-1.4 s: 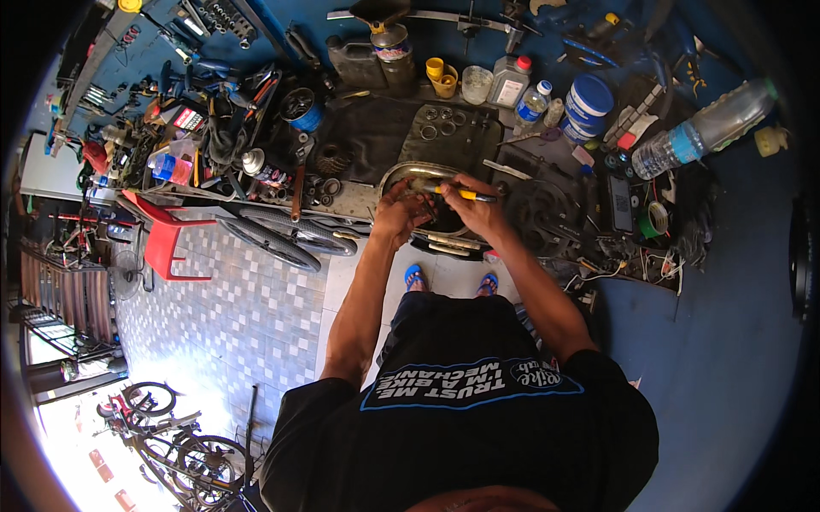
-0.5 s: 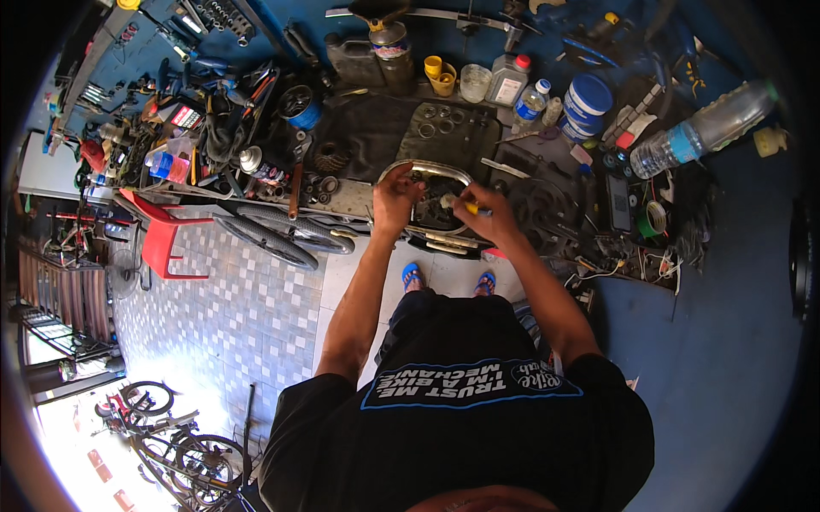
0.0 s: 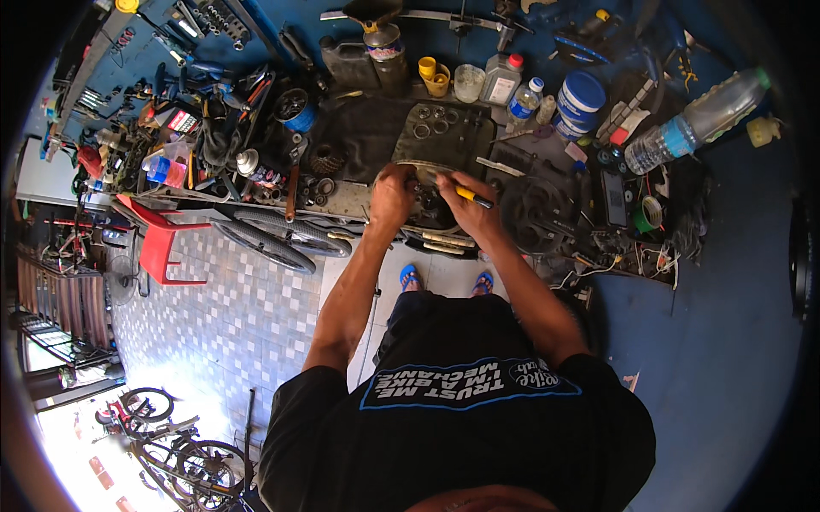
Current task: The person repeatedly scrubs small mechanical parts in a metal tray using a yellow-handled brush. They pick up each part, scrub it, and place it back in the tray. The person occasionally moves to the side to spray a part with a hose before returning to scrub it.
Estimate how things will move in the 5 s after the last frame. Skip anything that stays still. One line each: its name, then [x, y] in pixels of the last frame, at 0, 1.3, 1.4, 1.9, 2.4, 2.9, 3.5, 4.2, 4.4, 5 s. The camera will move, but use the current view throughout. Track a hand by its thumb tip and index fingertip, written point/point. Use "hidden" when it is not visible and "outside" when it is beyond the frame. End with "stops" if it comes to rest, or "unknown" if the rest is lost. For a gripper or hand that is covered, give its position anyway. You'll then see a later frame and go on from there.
yellow-handled brush: [460, 191] [455, 187] [459, 192] [459, 193] [458, 196] [466, 200] [464, 178] [459, 211] [475, 192] [460, 191]
right hand: [441, 182]/[443, 182] [437, 176]/[438, 179] [444, 182]/[446, 186] [438, 182]/[444, 184] [438, 186]/[442, 186] [454, 197]/[461, 189] [439, 169]/[441, 179] [449, 213]/[459, 198] [459, 189]/[463, 188] [438, 181]/[436, 174]

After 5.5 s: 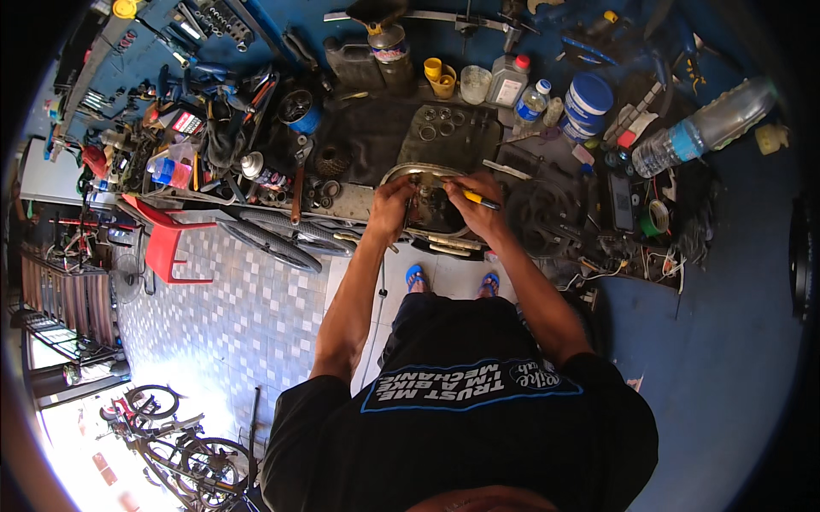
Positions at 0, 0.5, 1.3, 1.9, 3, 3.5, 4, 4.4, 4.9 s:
yellow-handled brush: [466, 195] [465, 205] [454, 197] [464, 203] [450, 197] [445, 198] [456, 214] [448, 198] [451, 200]
right hand: [446, 187]/[448, 179] [452, 205]/[457, 195] [436, 192]/[441, 182] [453, 204]/[458, 194] [432, 195]/[437, 184] [432, 196]/[436, 186] [447, 217]/[458, 203] [430, 202]/[429, 185] [437, 200]/[438, 186]

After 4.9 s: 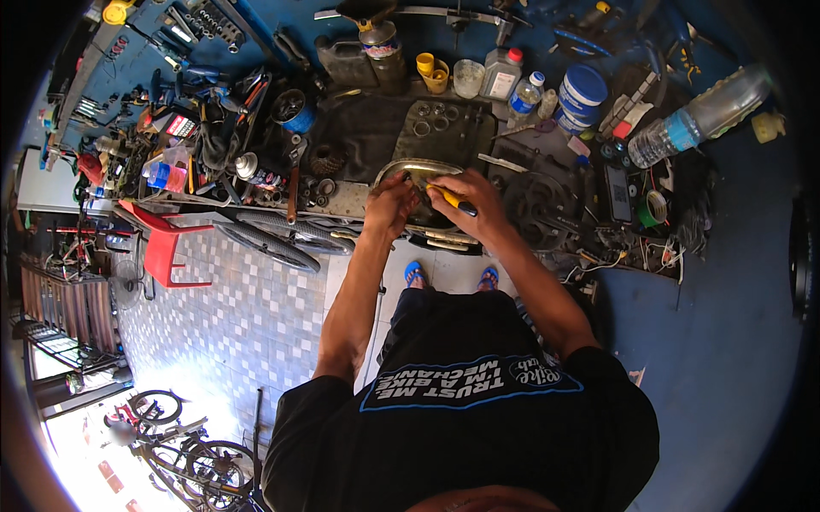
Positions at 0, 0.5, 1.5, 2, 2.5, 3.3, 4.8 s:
yellow-handled brush: [447, 196] [446, 193] [453, 186] [445, 188] [443, 185] [445, 186] [467, 202]
right hand: [433, 196]/[434, 182] [430, 194]/[435, 184] [436, 186]/[438, 174] [429, 190]/[434, 180] [429, 186]/[435, 174] [424, 190]/[423, 178] [452, 195]/[464, 194]

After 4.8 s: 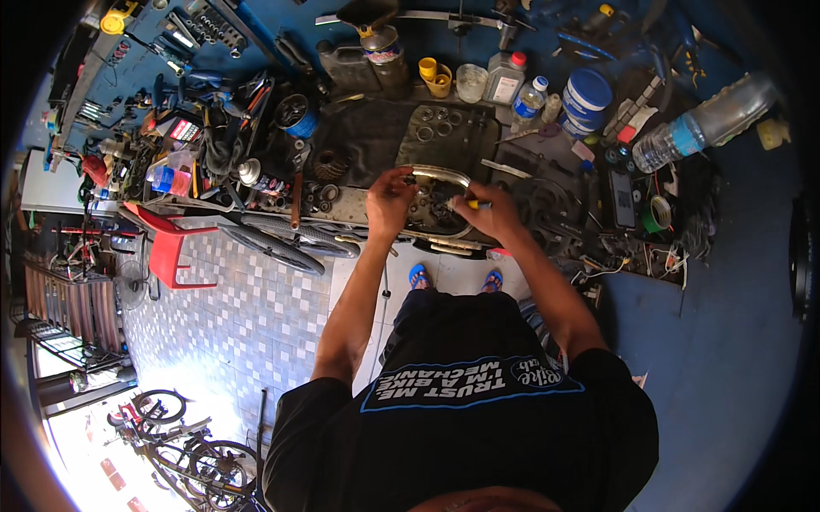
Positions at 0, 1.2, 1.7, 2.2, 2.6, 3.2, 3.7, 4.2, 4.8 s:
yellow-handled brush: [469, 204] [464, 192] [469, 188] [459, 187] [465, 189] [463, 189] [457, 188] [464, 191] [456, 184]
right hand: [455, 197]/[466, 196] [446, 187]/[448, 185] [448, 185]/[454, 188] [438, 179]/[439, 179] [445, 185]/[448, 183] [442, 186]/[452, 185] [434, 179]/[439, 179] [449, 186]/[451, 184] [436, 179]/[441, 181]

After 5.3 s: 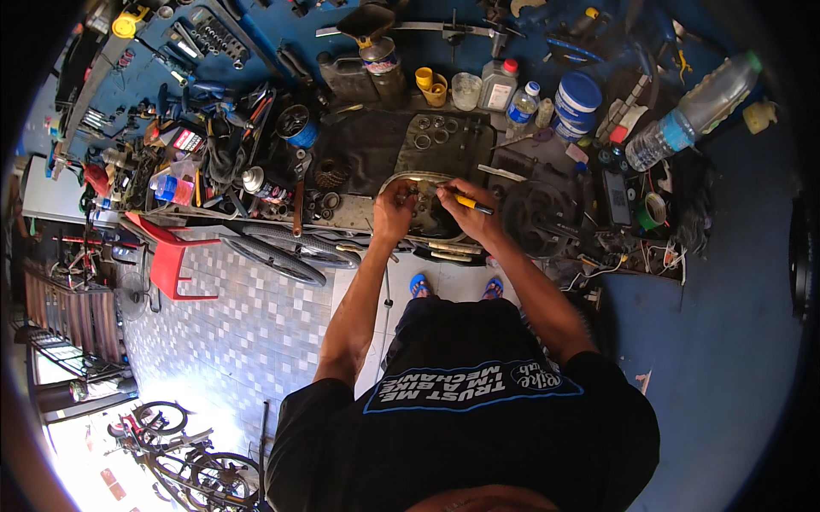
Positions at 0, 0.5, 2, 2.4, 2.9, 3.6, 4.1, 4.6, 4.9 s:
yellow-handled brush: [460, 198] [452, 209] [458, 200] [462, 197] [459, 215] [461, 202] [461, 221] [460, 198] [461, 204]
right hand: [435, 194]/[440, 193] [441, 213]/[444, 205] [444, 187]/[447, 194] [440, 194]/[448, 195] [445, 213]/[456, 206] [441, 194]/[445, 197] [449, 219]/[459, 211] [439, 187]/[445, 192] [442, 200]/[448, 200]

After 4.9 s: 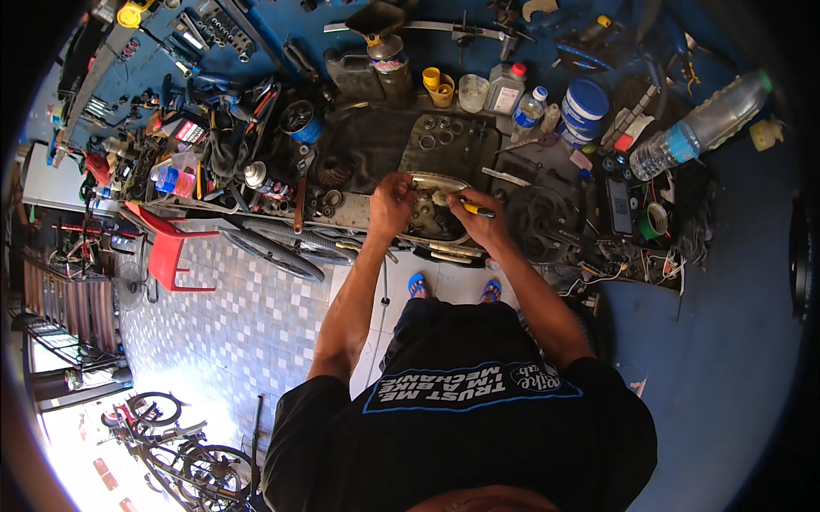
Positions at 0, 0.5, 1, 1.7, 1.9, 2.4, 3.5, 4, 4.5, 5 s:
small dark metal axle: [413, 186] [414, 190] [414, 187] [419, 196] [419, 199] [423, 201] [421, 211] [425, 206] [422, 205] [405, 179]
right hand: [447, 201]/[453, 202] [441, 196]/[445, 193] [433, 198]/[438, 193] [446, 207]/[449, 201] [452, 219]/[455, 209] [438, 197]/[446, 186] [444, 219]/[452, 211] [439, 187]/[449, 190] [439, 188]/[448, 191] [460, 203]/[463, 202]

